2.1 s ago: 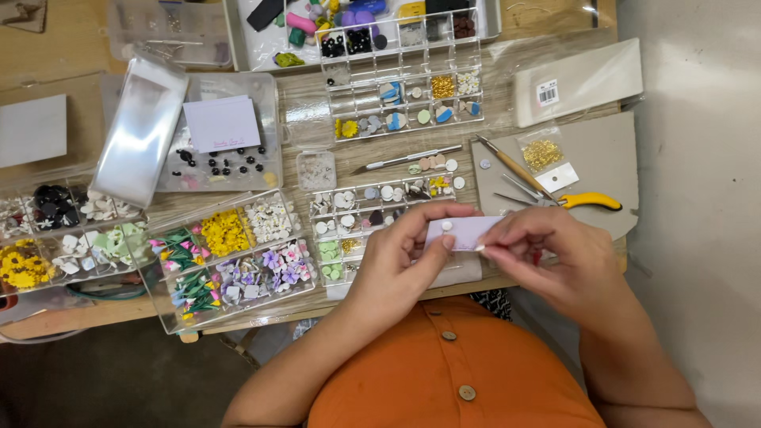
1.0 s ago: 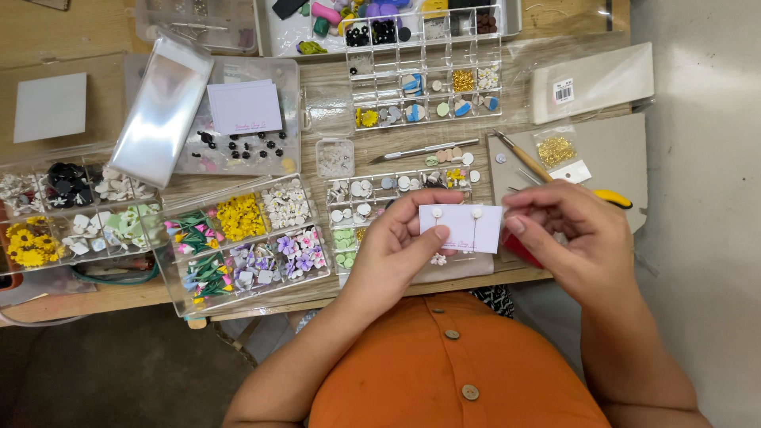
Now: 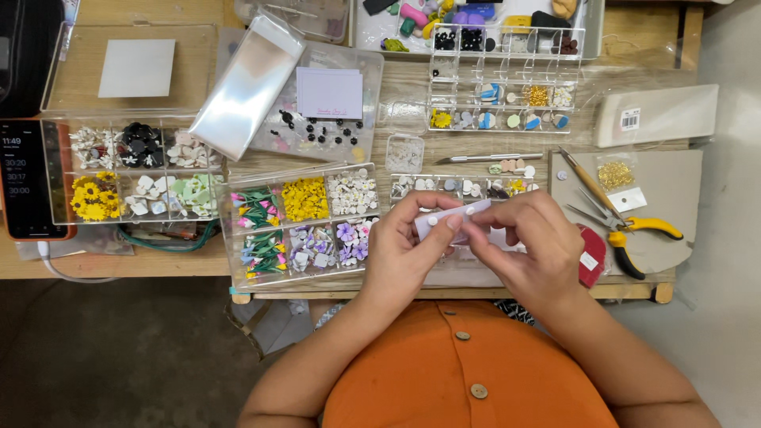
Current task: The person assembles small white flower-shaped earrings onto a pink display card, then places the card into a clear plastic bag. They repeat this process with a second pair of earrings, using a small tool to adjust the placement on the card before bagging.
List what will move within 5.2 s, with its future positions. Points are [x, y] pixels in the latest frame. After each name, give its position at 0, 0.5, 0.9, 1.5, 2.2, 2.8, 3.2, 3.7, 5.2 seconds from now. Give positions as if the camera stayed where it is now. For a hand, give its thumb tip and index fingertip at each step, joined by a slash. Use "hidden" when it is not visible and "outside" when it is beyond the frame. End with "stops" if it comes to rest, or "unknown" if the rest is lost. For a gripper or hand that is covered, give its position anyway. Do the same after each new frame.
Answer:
pink display card with white flower earrings: [453, 222] [439, 220] [425, 213] [385, 223] [352, 210] [352, 211] [354, 211] [399, 221] [475, 269]
left hand: [452, 217]/[454, 201] [437, 218]/[438, 203] [415, 205]/[424, 185] [403, 223]/[395, 203] [358, 204]/[358, 197] [362, 209]/[361, 201] [364, 208]/[365, 200] [411, 219]/[411, 212] [492, 276]/[485, 263]
right hand: [466, 221]/[479, 216] [462, 208]/[468, 217] [471, 197]/[476, 195] [443, 160]/[445, 156] [395, 150]/[399, 148] [397, 151]/[403, 147] [401, 151]/[406, 147] [438, 207]/[438, 207] [505, 273]/[502, 272]

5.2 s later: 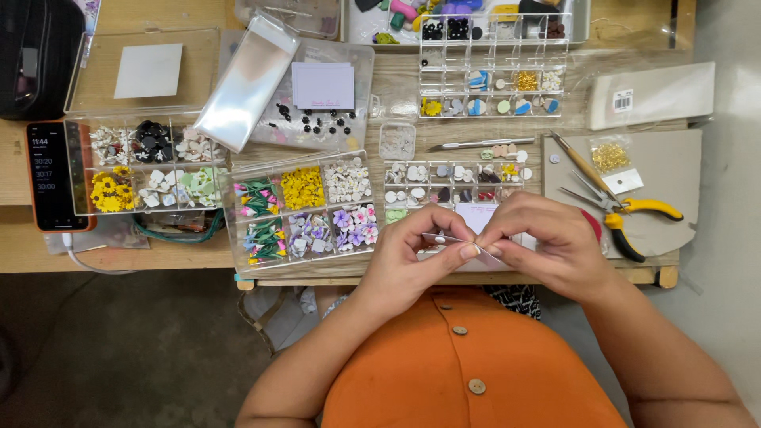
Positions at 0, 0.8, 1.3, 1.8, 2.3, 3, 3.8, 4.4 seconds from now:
pink display card with white flower earrings: [458, 243] [493, 237] [503, 233] [501, 227] [531, 211] [531, 205] [537, 189] [538, 187]
left hand: [473, 249]/[467, 237] [480, 232]/[494, 223] [415, 221]/[504, 243] [426, 216]/[503, 237] [498, 252]/[507, 241] [492, 180]/[520, 164] [482, 174]/[535, 192] [470, 181]/[526, 213]
right hand: [486, 246]/[484, 245] [523, 240]/[529, 230] [538, 240]/[546, 230] [536, 233]/[545, 223] [567, 219]/[578, 216] [568, 211]/[577, 203] [570, 195]/[581, 189] [570, 193]/[579, 188]

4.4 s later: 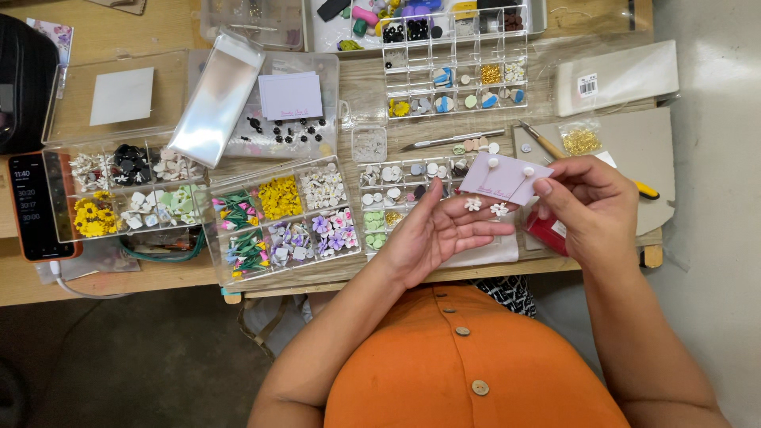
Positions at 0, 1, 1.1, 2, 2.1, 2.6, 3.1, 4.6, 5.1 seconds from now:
pink display card with white flower earrings: [505, 180] [518, 181] [519, 187] [518, 196] [519, 195] [490, 194] [394, 185] [169, 206] [175, 207]
left hand: [437, 179]/[496, 206] [456, 199]/[470, 171] [467, 198]/[472, 160] [533, 190]/[525, 156] [542, 201]/[526, 157] [514, 189]/[501, 173] [364, 190]/[394, 184] [144, 227]/[178, 212] [148, 227]/[184, 214]
right hand: [536, 182]/[545, 177] [554, 189]/[563, 183] [554, 192]/[564, 186] [545, 207]/[551, 200] [545, 208]/[552, 201] [521, 204]/[528, 199] [426, 184]/[434, 170] [203, 152]/[207, 148] [209, 158]/[214, 154]

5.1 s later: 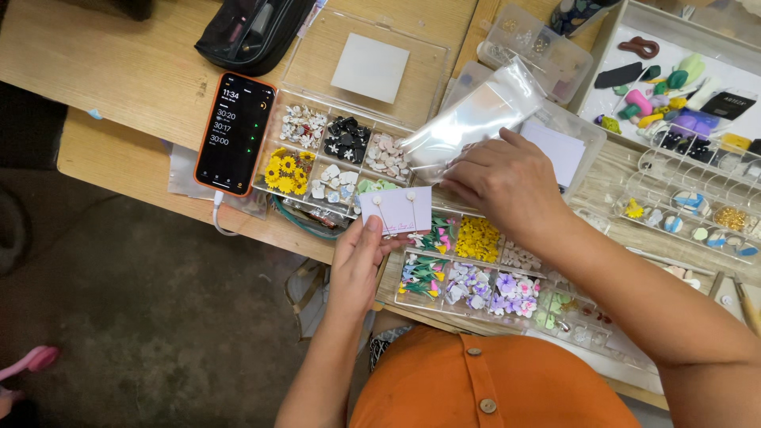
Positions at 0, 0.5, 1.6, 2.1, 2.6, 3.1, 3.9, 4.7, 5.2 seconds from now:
pink display card with white flower earrings: [396, 210] [400, 218] [515, 240] [620, 299] [740, 383] [733, 369] outside [717, 382] [710, 374]
clear plastic bag: [473, 122] [478, 127] [614, 295] [650, 363] [719, 385] [747, 343] [750, 376] [742, 391] [734, 390]
left hand: [367, 222]/[394, 218] [372, 230]/[396, 223] [490, 232]/[505, 226] [601, 285]/[610, 286] outside [725, 364]/[719, 293] [725, 368]/[741, 371] [718, 391]/[691, 390] [713, 389]/[677, 390]
right hand: [449, 178]/[456, 177] [497, 161]/[497, 165] [626, 333]/[640, 334] [662, 409]/[660, 398] [711, 377]/[719, 364] [756, 392]/outside outside [744, 396]/outside [738, 389]/[755, 393]

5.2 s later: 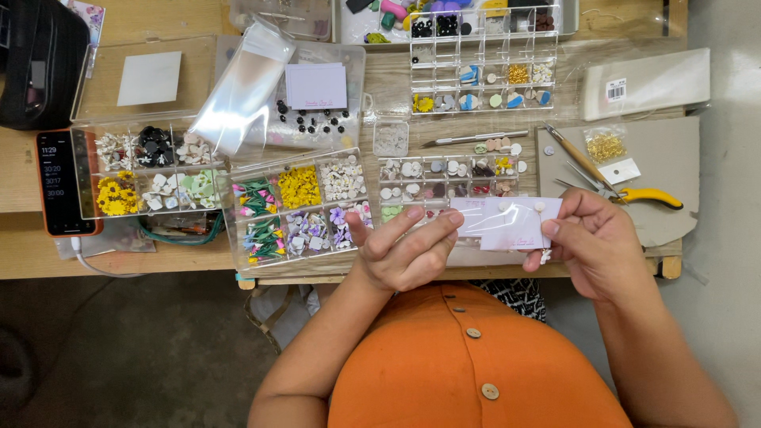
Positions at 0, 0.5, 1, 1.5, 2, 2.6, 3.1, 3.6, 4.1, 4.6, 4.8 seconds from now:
pink display card with white flower earrings: [521, 224] [505, 217] [505, 218] [508, 220] [507, 224] [502, 224] [498, 223] [494, 223] stops
left hand: [458, 228]/[446, 244] [462, 230]/[463, 229] [462, 223]/[448, 236] [494, 271]/[476, 194] [488, 247]/[491, 196] [493, 262]/[504, 203] [491, 247]/[491, 189] [495, 257]/[493, 185] [498, 254]/[483, 185] [496, 248]/[475, 196] [475, 251]/[474, 194]
right hand: [544, 226]/[560, 223] [526, 229]/[543, 231] [532, 226]/[542, 231] [536, 222]/[546, 226] [536, 227]/[546, 227] [527, 229]/[533, 229] [527, 227]/[529, 227] [522, 222]/[527, 224] [520, 223]/[527, 224] [514, 223]/[518, 226] [512, 220]/[519, 225]

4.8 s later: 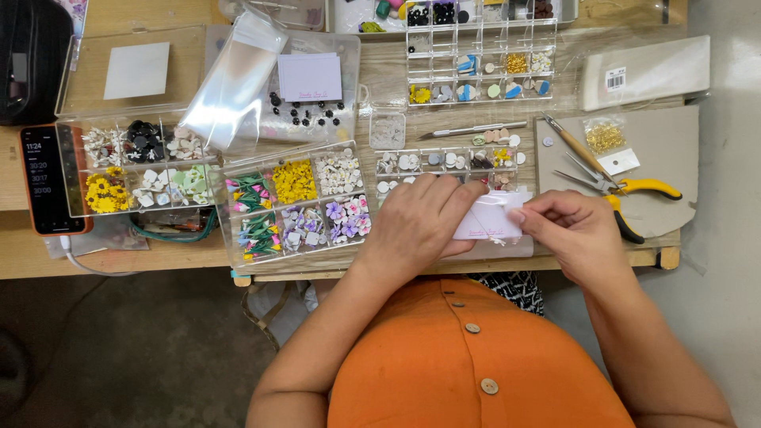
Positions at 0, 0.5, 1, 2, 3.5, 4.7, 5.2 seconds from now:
pink display card with white flower earrings: [489, 215] [480, 206] [478, 200] [486, 199] [485, 205] [489, 216] [485, 213]
left hand: [475, 245]/[474, 187] [467, 236]/[463, 179] [482, 225]/[462, 169] [484, 228]/[463, 172] [480, 234]/[467, 175] [472, 247]/[473, 191] [474, 242]/[471, 185]
right hand: [512, 214]/[518, 219] [520, 235]/[536, 200] [498, 231]/[503, 228] [504, 230]/[510, 226] [498, 249]/[504, 190] [530, 231]/[541, 220] [520, 260]/[519, 222]

